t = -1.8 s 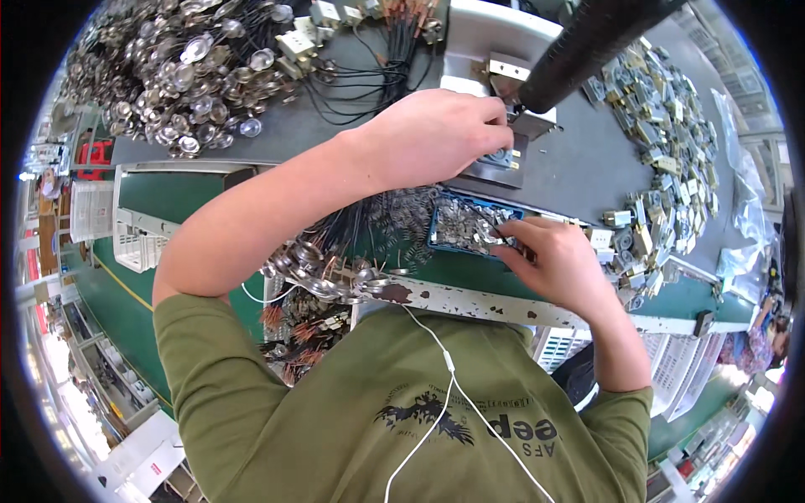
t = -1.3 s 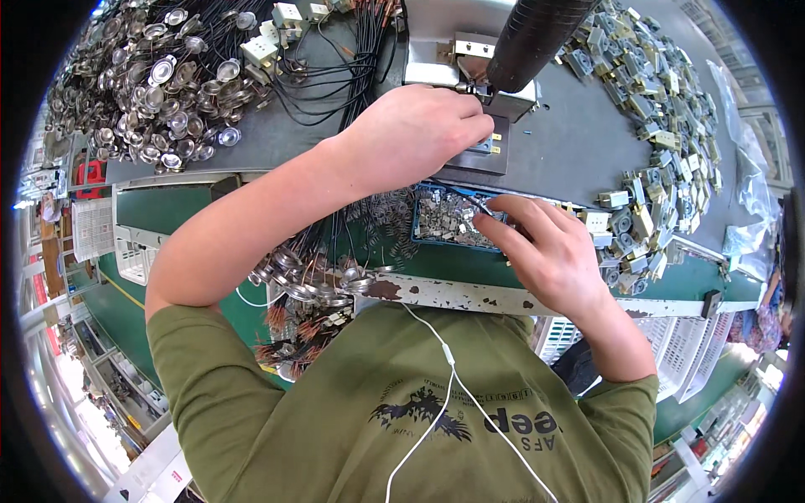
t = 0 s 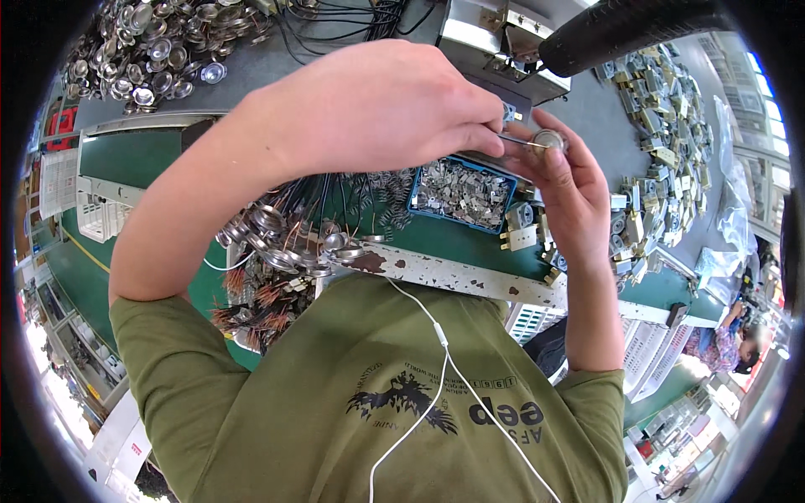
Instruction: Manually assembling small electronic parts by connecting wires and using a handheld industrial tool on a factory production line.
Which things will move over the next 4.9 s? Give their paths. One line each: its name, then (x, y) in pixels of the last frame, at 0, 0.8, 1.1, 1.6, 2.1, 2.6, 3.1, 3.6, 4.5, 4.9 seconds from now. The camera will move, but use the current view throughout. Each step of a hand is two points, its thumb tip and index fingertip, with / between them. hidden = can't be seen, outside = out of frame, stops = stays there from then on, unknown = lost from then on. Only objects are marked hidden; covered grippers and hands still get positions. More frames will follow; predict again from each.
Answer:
black electric screwdriver: (629, 28) (629, 28) (629, 28) (629, 28) (664, 50) (685, 52) (681, 45) (668, 29) (660, 86) (640, 78)
metal disc with black wire: (547, 143) (520, 160) (497, 171) (513, 101) (498, 112) stops
left hand: (474, 139)/(472, 127) (478, 160)/(464, 140) (463, 181)/(458, 153) (485, 120)/(507, 96) (473, 122)/(492, 106) (477, 127)/(496, 109) (477, 131)/(495, 112) (477, 129)/(501, 109) (477, 126)/(495, 105) (476, 122)/(499, 102)
right hand: (553, 145)/(534, 117) (523, 173)/(522, 136) (511, 178)/(505, 143) (627, 136)/(661, 93) unknown

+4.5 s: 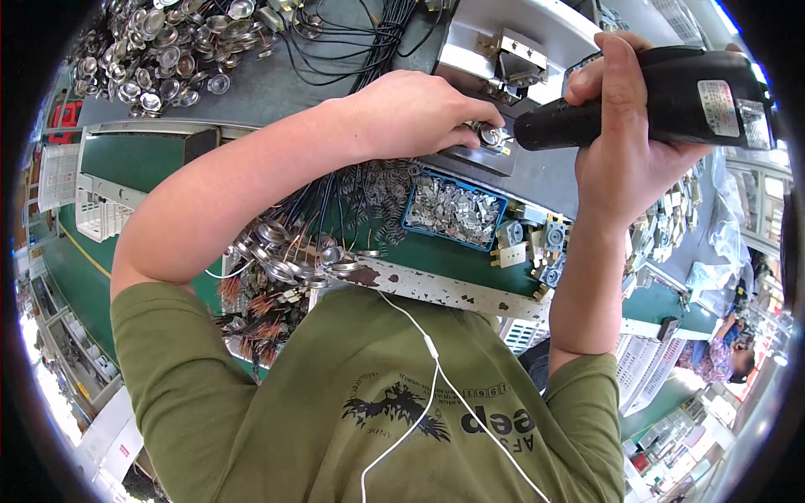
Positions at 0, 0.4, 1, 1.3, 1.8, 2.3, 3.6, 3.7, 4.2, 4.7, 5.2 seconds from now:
black electric screwdriver: (648, 107) (628, 100) (645, 126) (691, 118) (676, 90) (670, 74) (646, 83) (641, 75) (600, 43) (624, 53) (637, 66)
left hand: (472, 146)/(490, 125) (471, 142)/(494, 122) (460, 211)/(456, 210) (461, 224)/(460, 219) (463, 228)/(475, 222) (463, 221)/(471, 213) (458, 142)/(463, 133) stops
right hand: (606, 45)/(632, 36) (580, 41)/(598, 36) (668, 55)/(674, 39) (729, 62)/(722, 50) (675, 20)/(703, 39) outside/(697, 23) (566, 10)/(613, 3) (540, 12)/(586, 2) outside (517, 10)/outside (544, 30)/(604, 15)

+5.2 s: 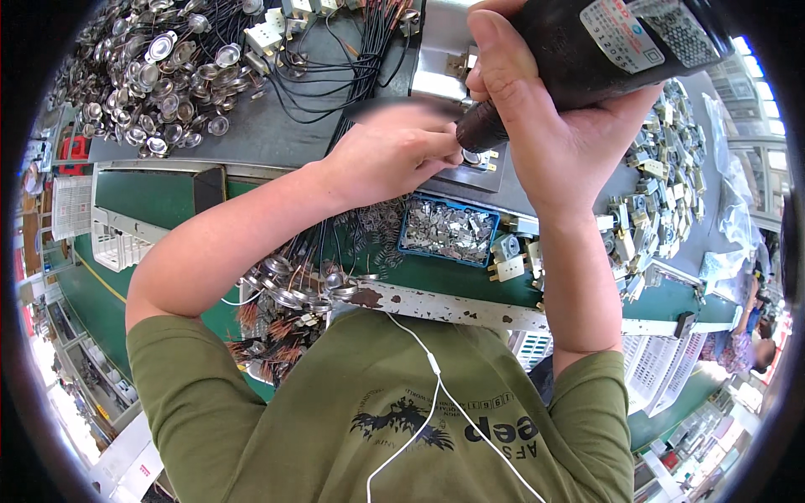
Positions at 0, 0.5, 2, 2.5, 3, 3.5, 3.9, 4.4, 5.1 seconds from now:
black electric screwdriver: (585, 60) (558, 54) (611, 38) stops
thermostat body with brass terminals: hidden hidden hidden hidden (570, 180) (533, 187) (484, 160) (476, 151) (472, 152)
small coil spring: hidden hidden hidden hidden hidden hidden hidden (398, 139) (429, 125)
left hand: (445, 165)/(448, 159) (446, 159)/(445, 147) (397, 98)/(408, 67) (362, 101)/(366, 83) (374, 119)/(382, 111) (383, 134)/(378, 117) (384, 144)/(387, 122) (393, 151)/(390, 129) (415, 149)/(417, 131)
right hand: (474, 50)/(532, 16) (471, 23)/(500, 1) (645, 115)/(667, 96) (627, 134)/(631, 101) (568, 190)/(596, 138) (535, 195)/(535, 164) (483, 180)/(478, 153) (486, 167)/(481, 143) (449, 148)/(440, 115)

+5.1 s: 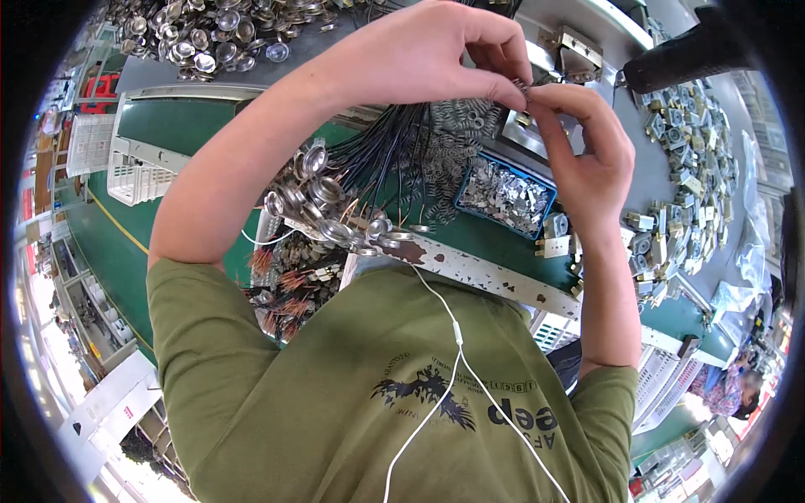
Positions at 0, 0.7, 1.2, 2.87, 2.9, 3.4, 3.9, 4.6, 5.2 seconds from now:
metal disc with black wire: hidden hidden (513, 235) (499, 253) (495, 255) (485, 258) (552, 247) (602, 171) (618, 152)
small coil spring: (522, 88) (394, 167) (383, 150) hidden hidden hidden hidden hidden hidden
left hand: (510, 106)/(510, 91) (392, 179)/(391, 159) (389, 170)/(388, 153) (529, 119)/(528, 113) (530, 120)/(529, 114) (536, 127)/(537, 119) (529, 171)/(537, 152) (540, 128)/(539, 121) (554, 135)/(556, 125)
right hand: (532, 116)/(533, 82) (440, 204)/(421, 184) (485, 217)/(496, 201) (547, 147)/(550, 131) (547, 147)/(550, 132) (547, 182)/(556, 153) (553, 256)/(545, 215) (602, 178)/(597, 142) (635, 161)/(620, 130)

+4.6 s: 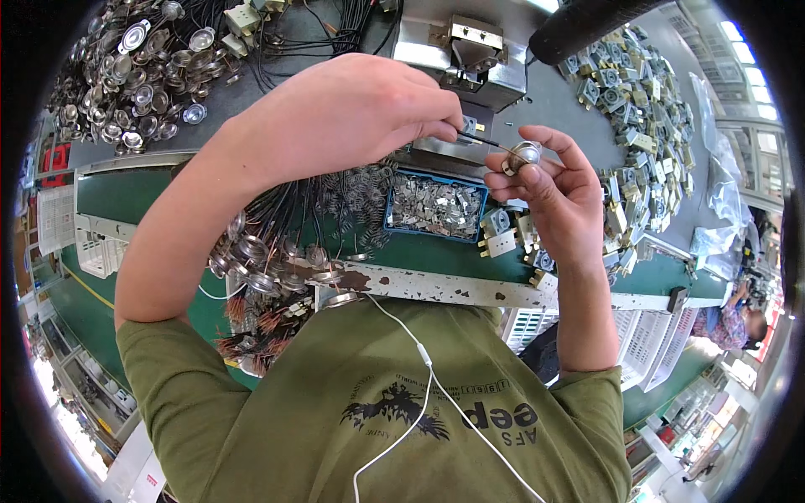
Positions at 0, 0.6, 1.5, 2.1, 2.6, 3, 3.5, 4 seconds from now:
black electric screwdriver: (587, 20) (587, 20) (587, 20) (587, 20) (587, 20) (587, 20) (653, 55) (619, 16)
metal disc with black wire: (522, 157) (538, 133) (483, 173) (467, 162) (466, 173) (461, 125) stops
left hand: (440, 133)/(440, 124) (460, 134)/(463, 121) (431, 156)/(438, 145) (427, 157)/(425, 143) (436, 184)/(425, 153) (448, 142)/(458, 116) (438, 135)/(452, 112) (439, 139)/(450, 119)
right hand: (526, 165)/(515, 127) (558, 137)/(536, 108) (485, 171)/(468, 160) (471, 159)/(458, 142) (471, 200)/(456, 153) (644, 111)/(659, 60) unknown

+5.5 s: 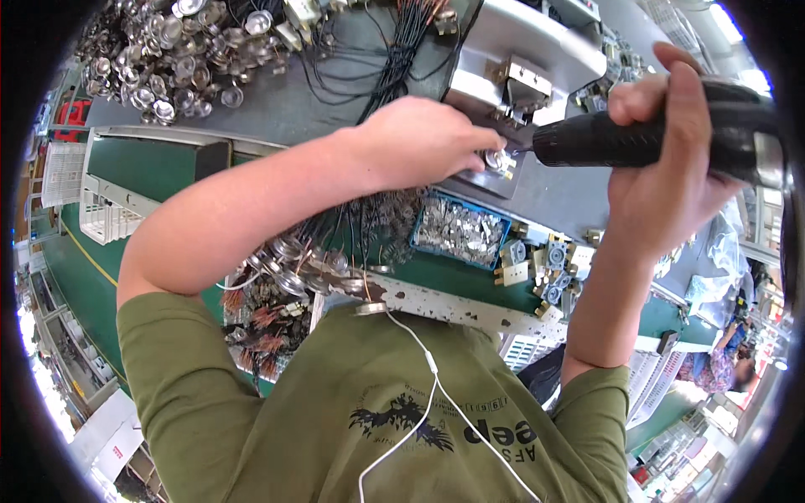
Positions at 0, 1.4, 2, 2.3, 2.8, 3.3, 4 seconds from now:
black electric screwdriver: (667, 132) (624, 119) (656, 103) (662, 108) (654, 61) (653, 152) (593, 73)
left hand: (476, 167)/(491, 148) (468, 163)/(478, 147) (466, 244)/(465, 237) (464, 243)/(472, 234) (468, 228)/(485, 224) (474, 164)/(474, 158) (458, 168)/(460, 159)
right hand: (671, 70)/(677, 62) (590, 69)/(607, 57) (724, 91)/(705, 59) (671, 33)/(667, 23) (615, 4)/(660, 9) (599, 59)/(639, 48) (514, 20)/outside

